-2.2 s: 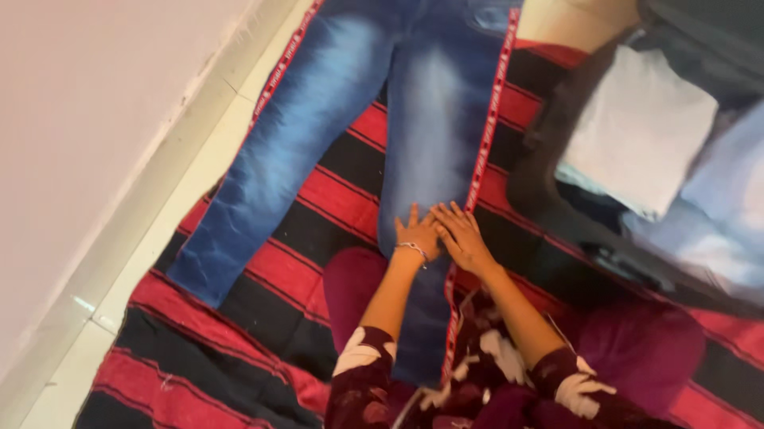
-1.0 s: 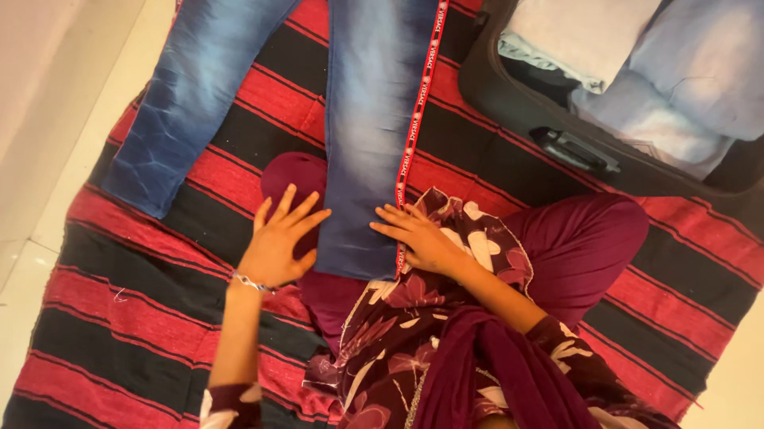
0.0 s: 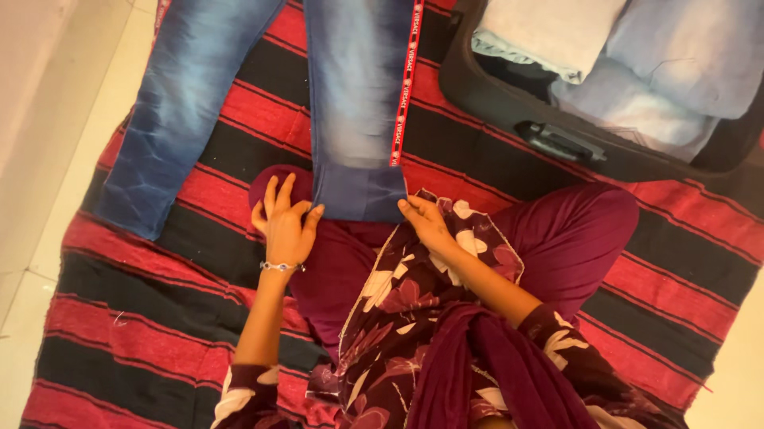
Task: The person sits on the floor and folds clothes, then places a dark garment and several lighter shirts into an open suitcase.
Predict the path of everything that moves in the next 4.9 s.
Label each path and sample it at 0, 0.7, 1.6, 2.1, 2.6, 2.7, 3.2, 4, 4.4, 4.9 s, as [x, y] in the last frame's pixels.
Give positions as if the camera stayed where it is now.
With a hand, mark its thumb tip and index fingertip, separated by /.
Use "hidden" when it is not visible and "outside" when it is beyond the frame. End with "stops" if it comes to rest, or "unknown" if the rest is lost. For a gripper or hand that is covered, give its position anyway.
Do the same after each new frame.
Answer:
blue jeans with red side stripes: [337, 30] [336, 25] [333, 9] outside outside outside outside outside outside outside
left hand: [321, 211]/[312, 210] [325, 206]/[305, 187] [327, 171]/[316, 166] [338, 121]/[315, 106] [332, 126]/[314, 110] [332, 126]/[313, 110] [327, 124]/[311, 109] [328, 123]/[314, 101] [334, 118]/[328, 101] [146, 180]/[132, 181]
right hand: [399, 204]/[393, 210] [391, 211]/[400, 189] [402, 192]/[391, 174] [396, 119]/[397, 118] [392, 114]/[399, 102] [392, 114]/[400, 101] [387, 123]/[394, 112] [393, 131]/[412, 94] [360, 138]/[362, 100] [351, 141]/[356, 104]

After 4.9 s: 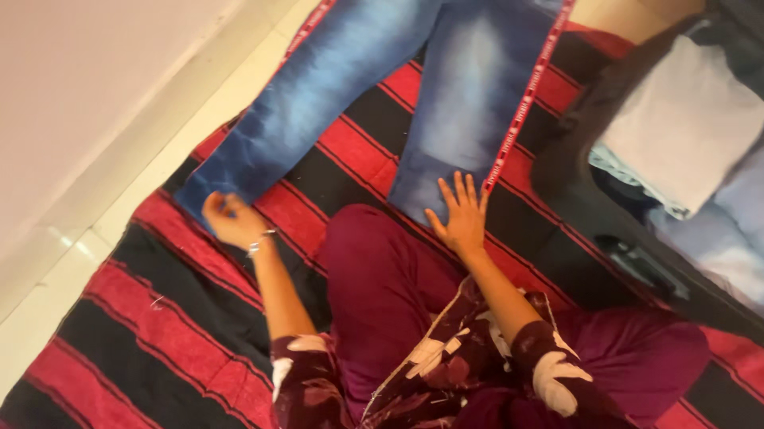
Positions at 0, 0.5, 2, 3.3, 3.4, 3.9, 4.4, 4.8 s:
left hand: [232, 196]/[220, 193] [206, 194]/[187, 204] [274, 140]/[252, 121] [277, 154]/[262, 151] [272, 156]/[261, 160] [227, 145]/[214, 139] [221, 132]/[213, 142] [222, 149]/[201, 152]
right hand: [427, 211]/[442, 179] [431, 211]/[444, 179] [428, 212]/[442, 181] [428, 211]/[442, 180] [428, 211]/[442, 180] [429, 212]/[442, 180] [303, 210]/[294, 173] [274, 201]/[270, 162]

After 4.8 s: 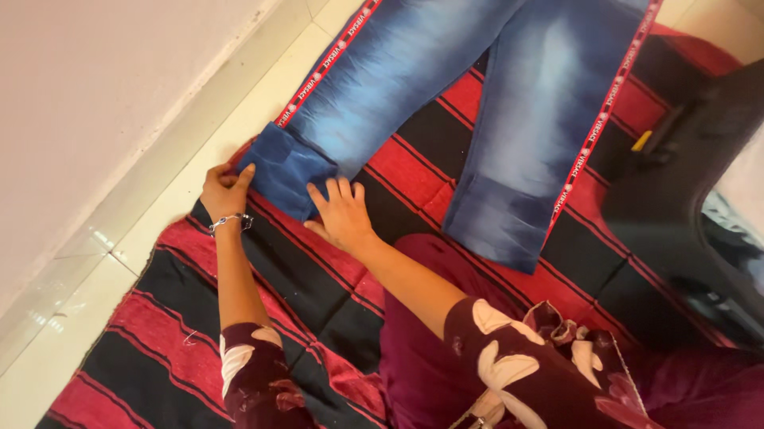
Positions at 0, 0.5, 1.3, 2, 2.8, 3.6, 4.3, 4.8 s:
left hand: [254, 168]/[232, 170] [259, 168]/[244, 169] [333, 160]/[307, 157] [343, 160]/[325, 147] [350, 161]/[333, 143] [458, 241]/[468, 223] [469, 246]/[470, 241] [396, 164]/[391, 138]
right hand: [308, 228]/[305, 186] [308, 226]/[306, 197] [372, 134]/[377, 134] [355, 147]/[360, 114] [491, 256]/[498, 227] [507, 275]/[507, 245] [509, 275]/[506, 254] [492, 246]/[494, 221]

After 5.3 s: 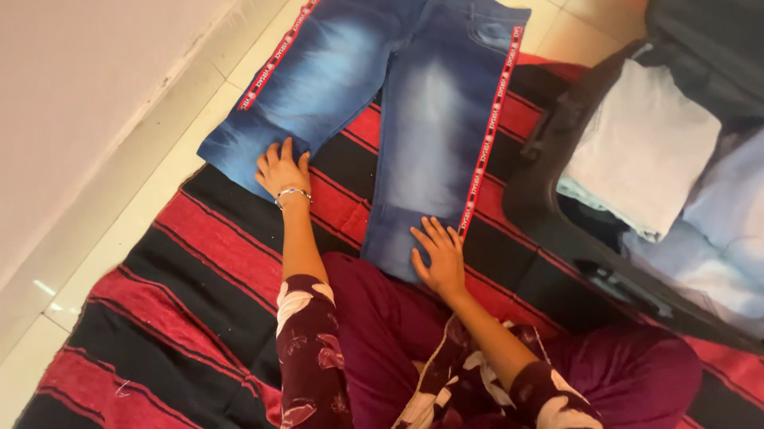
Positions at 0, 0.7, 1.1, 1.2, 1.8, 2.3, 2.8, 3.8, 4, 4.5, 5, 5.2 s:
blue jeans with red side stripes: [403, 125] [399, 128] [400, 124] [401, 124] [403, 124] [404, 127] [418, 119] [409, 132] [408, 137] [406, 130] [403, 130] [396, 130]
left hand: [305, 155]/[289, 142] [305, 157]/[295, 149] [261, 170]/[239, 165] [260, 174]/[233, 171] [249, 164]/[238, 176] [242, 183]/[222, 189] [395, 251]/[399, 223] [412, 267]/[414, 262] [413, 279]/[416, 266] [435, 294]/[432, 288] [446, 280]/[425, 266] [453, 287]/[427, 262]
right hand: [415, 251]/[413, 229] [411, 251]/[411, 230] [413, 249]/[412, 227] [413, 248]/[412, 227] [416, 247]/[414, 226] [417, 249]/[415, 227] [419, 248]/[421, 224] [426, 281]/[423, 268] [429, 286]/[425, 276] [410, 234]/[423, 216] [450, 144]/[462, 138] [480, 92]/[494, 90]

